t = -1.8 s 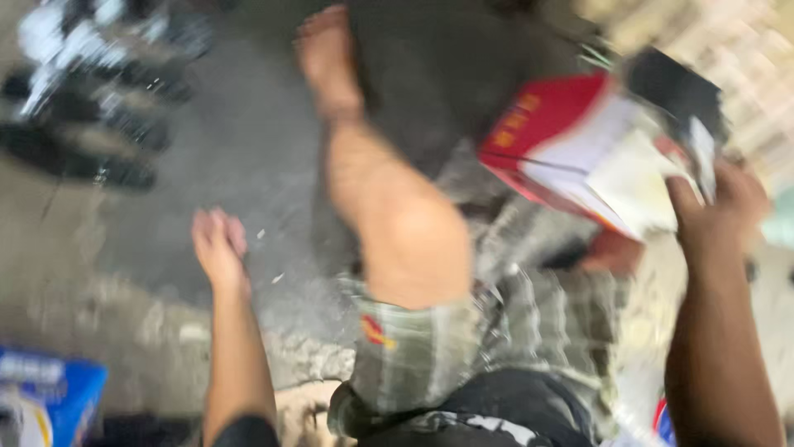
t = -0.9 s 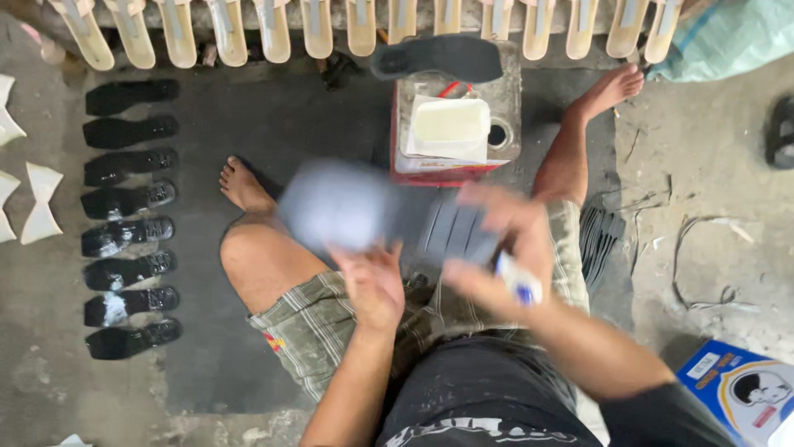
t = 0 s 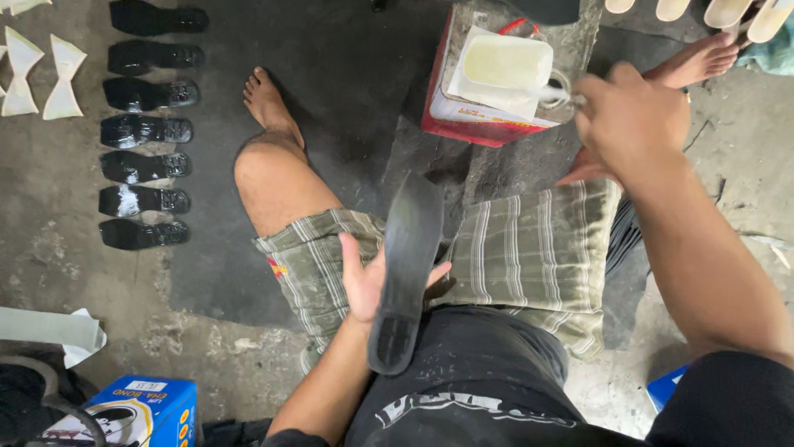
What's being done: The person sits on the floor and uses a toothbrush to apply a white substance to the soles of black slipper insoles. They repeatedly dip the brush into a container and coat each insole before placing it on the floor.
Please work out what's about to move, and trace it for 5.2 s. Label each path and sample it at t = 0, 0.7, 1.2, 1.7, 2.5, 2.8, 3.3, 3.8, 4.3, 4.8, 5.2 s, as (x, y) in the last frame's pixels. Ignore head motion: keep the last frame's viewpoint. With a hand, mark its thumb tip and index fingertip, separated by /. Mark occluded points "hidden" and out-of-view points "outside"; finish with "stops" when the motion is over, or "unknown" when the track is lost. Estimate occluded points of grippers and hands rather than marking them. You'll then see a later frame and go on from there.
white and blue toothbrush: (566, 97) (462, 247) (479, 235) (488, 231) (487, 264) (529, 147) (568, 111) (465, 245) (463, 238) (475, 226) (496, 196)
black slipper sole: (406, 273) (440, 268) (424, 269) (416, 271) (414, 267) (419, 276) (418, 237) (424, 224) (433, 223) (445, 226) (435, 232)
left hand: (337, 236)/(415, 212) (354, 228)/(462, 217) (332, 236)/(436, 215) (320, 238)/(428, 216) (308, 239)/(421, 215) (352, 240)/(426, 224) (327, 232)/(417, 203) (321, 229)/(424, 202) (327, 247)/(425, 196) (329, 247)/(433, 207) (315, 237)/(431, 205)
right hand: (585, 113)/(581, 97) (486, 249)/(476, 238) (506, 248)/(489, 231) (520, 238)/(506, 226) (519, 268)/(505, 258) (559, 164)/(555, 159) (580, 125)/(576, 111) (485, 248)/(476, 235) (485, 245)/(478, 232) (494, 237)/(489, 224) (519, 212)/(512, 200)

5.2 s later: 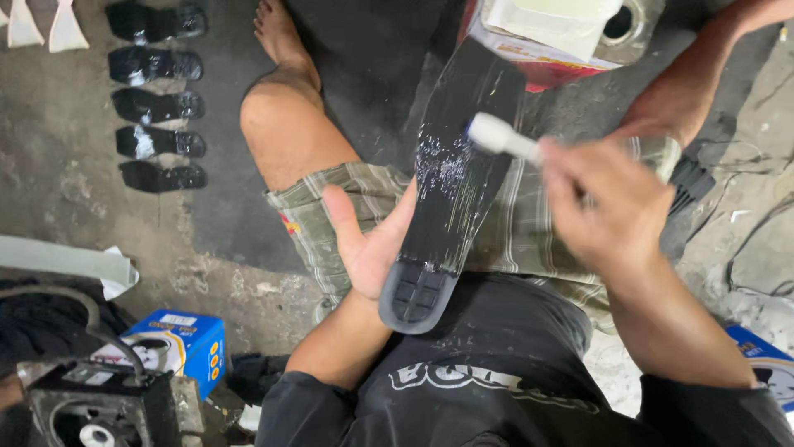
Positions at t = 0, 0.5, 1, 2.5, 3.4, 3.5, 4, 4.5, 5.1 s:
white and blue toothbrush: (527, 149) (572, 104) (634, 1) (529, 235) (611, 111) (548, 55) (463, 36) (397, 21) outside
black slipper sole: (453, 189) (413, 152) (428, 151) (481, 123) (234, 55) (184, 88) (167, 196) stops
left hand: (319, 190)/(449, 158) (315, 168)/(407, 132) (325, 176)/(413, 138) (337, 170)/(450, 126) (138, 134)/(181, 73) (130, 141)/(144, 107) (95, 193)/(127, 200) (141, 198)/(153, 216) (248, 217)/(274, 193)
right hand: (553, 169)/(547, 154) (594, 119)/(589, 112) (662, 24)/(678, 14) (541, 233)/(529, 221) (616, 152)/(625, 137) (476, 48)/(486, 30) outside/(216, 0) (342, 9)/outside outside

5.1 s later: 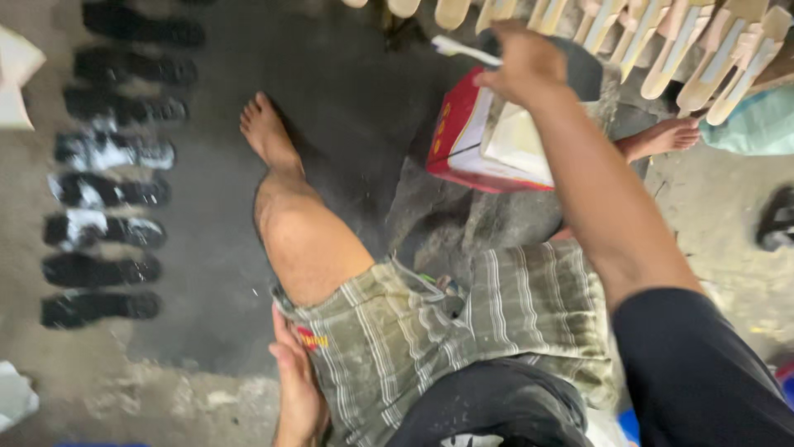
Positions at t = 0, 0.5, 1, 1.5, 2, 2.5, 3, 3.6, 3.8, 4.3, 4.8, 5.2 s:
white and blue toothbrush: (478, 55) (470, 333) (578, 155) (611, 201) (541, 294) (577, 272) (588, 285) (602, 292) (554, 342) (588, 160) (596, 241) (538, 344)
black slipper sole: (558, 68) (625, 234) (547, 408) (515, 372) (609, 406) (577, 392) (564, 392) (580, 400) (565, 391) (543, 383) (549, 356) (616, 372)
left hand: (269, 348)/(280, 310) (401, 258)/(457, 241) (441, 320)/(481, 283) (409, 287)/(459, 266) (419, 309)/(501, 265) (390, 310)/(502, 289) (368, 325)/(493, 307) (369, 329)/(504, 317) (368, 331)/(486, 304) (412, 321)/(484, 313) (388, 308)/(480, 280) (401, 314)/(503, 271)
right hand: (486, 88)/(499, 30) (512, 286)/(471, 245) (593, 172)/(593, 159) (625, 215)/(623, 203) (552, 305)/(553, 293) (583, 291)/(586, 280) (595, 306)/(598, 292) (612, 310)/(618, 299) (580, 350)/(578, 339) (605, 181)/(605, 174) (609, 254)/(602, 239) (553, 342)/(551, 330)

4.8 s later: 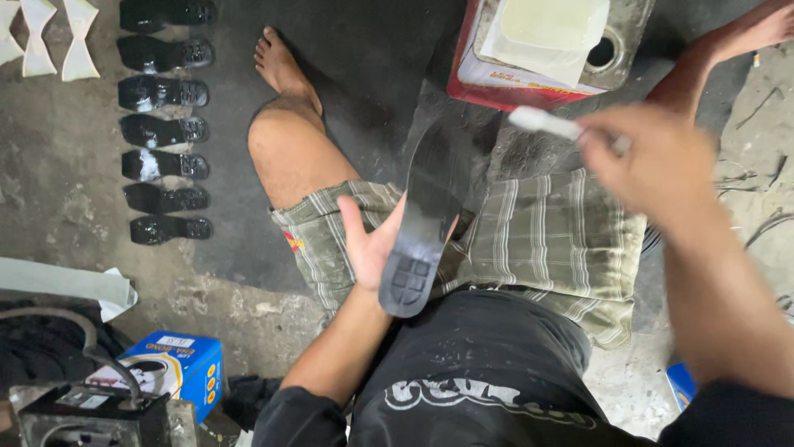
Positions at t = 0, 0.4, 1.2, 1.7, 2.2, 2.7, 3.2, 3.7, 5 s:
white and blue toothbrush: (571, 129) (483, 236) (487, 256) (525, 172) (567, 102) (604, 38) (488, 211) (504, 203) (544, 249)
black slipper sole: (426, 217) (445, 209) (453, 210) (451, 225) (430, 194) (424, 179) (455, 159) (473, 167) (358, 106)
left hand: (336, 201)/(436, 177) (332, 199)/(433, 156) (338, 212)/(441, 150) (322, 201)/(442, 159) (339, 189)/(424, 168) (330, 196)/(418, 164) (355, 187)/(446, 145) (364, 186)/(466, 155) (237, 196)/(324, 116)
right hand: (582, 143)/(581, 127) (500, 235)/(495, 221) (507, 250)/(502, 240) (530, 198)/(528, 186) (590, 119)/(590, 113) (636, 61)/(640, 48) (504, 220)/(499, 206) (524, 209)/(520, 195) (556, 254)/(556, 245)

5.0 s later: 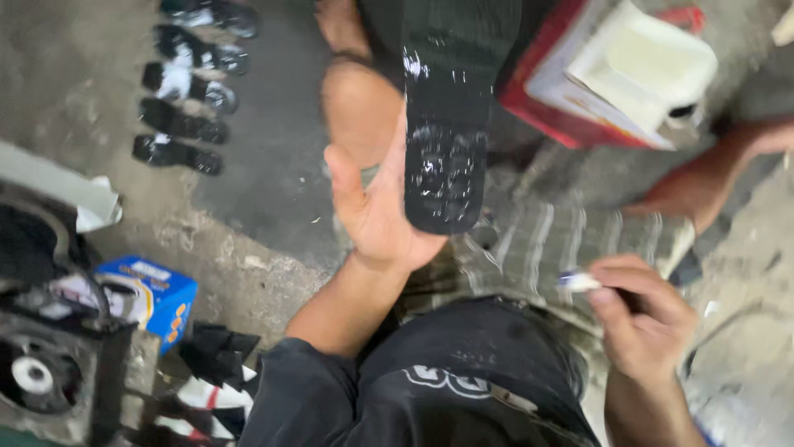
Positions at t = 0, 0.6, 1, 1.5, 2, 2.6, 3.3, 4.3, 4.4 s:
white and blue toothbrush: (586, 282) (611, 65) (499, 40) (573, 123) (604, 237) (638, 340) (706, 344) (729, 233) (664, 217)
black slipper sole: (453, 93) (238, 165) (167, 184) (175, 186) stops
stack of black soles: hidden hidden hidden hidden hidden (658, 291) (687, 314) (658, 179) (713, 46)
left hand: (325, 148)/(431, 94) (183, 162)/(201, 164) (92, 193)/(123, 194) (355, 178)/(370, 176) (329, 184)/(303, 139) (448, 168)/(452, 139) (466, 169)/(469, 141) (584, 192)/(623, 131) (609, 77)/outside
right hand: (596, 290)/(599, 281) (442, 10)/(439, 14) outside (530, 105)/(533, 86) (593, 261)/(588, 250) (618, 319)/(616, 338) (681, 320)/(692, 334) (689, 234)/(676, 236) (634, 218)/(632, 225)

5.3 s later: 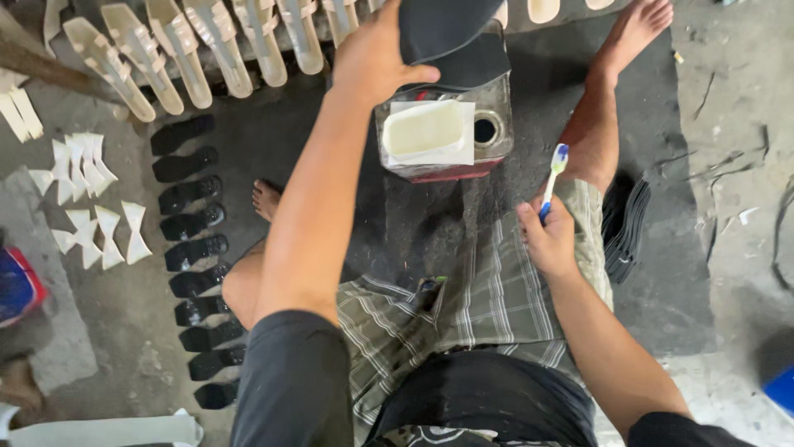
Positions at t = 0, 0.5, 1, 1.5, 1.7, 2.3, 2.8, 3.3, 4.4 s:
white and blue toothbrush: (551, 184) (552, 183) (508, 160) (458, 114) (500, 147) (419, 304) (432, 295) (426, 321) (455, 148)
stack of black soles: (440, 62) (420, 93) (420, 93) (420, 93) (420, 93) (420, 93) (420, 93) hidden hidden
black slipper sole: (440, 25) (441, 42) (320, 258) (411, 352) (396, 332) (403, 334) (396, 336) (381, 334) (396, 318)
left hand: (434, 80)/outside (443, 85)/(421, 4) (291, 289)/(363, 221) (386, 319)/(436, 297) (352, 298)/(411, 276) (335, 312)/(410, 271) (321, 319)/(400, 281) (297, 328)/(383, 292) (334, 302)/(389, 275)
right hand: (522, 208)/(533, 215) (524, 206)/(535, 214) (522, 179)/(523, 167) (483, 127)/(478, 112) (521, 155)/(517, 140) (440, 301)/(431, 291) (457, 299)/(446, 289) (459, 307)/(444, 297) (480, 164)/(471, 156)

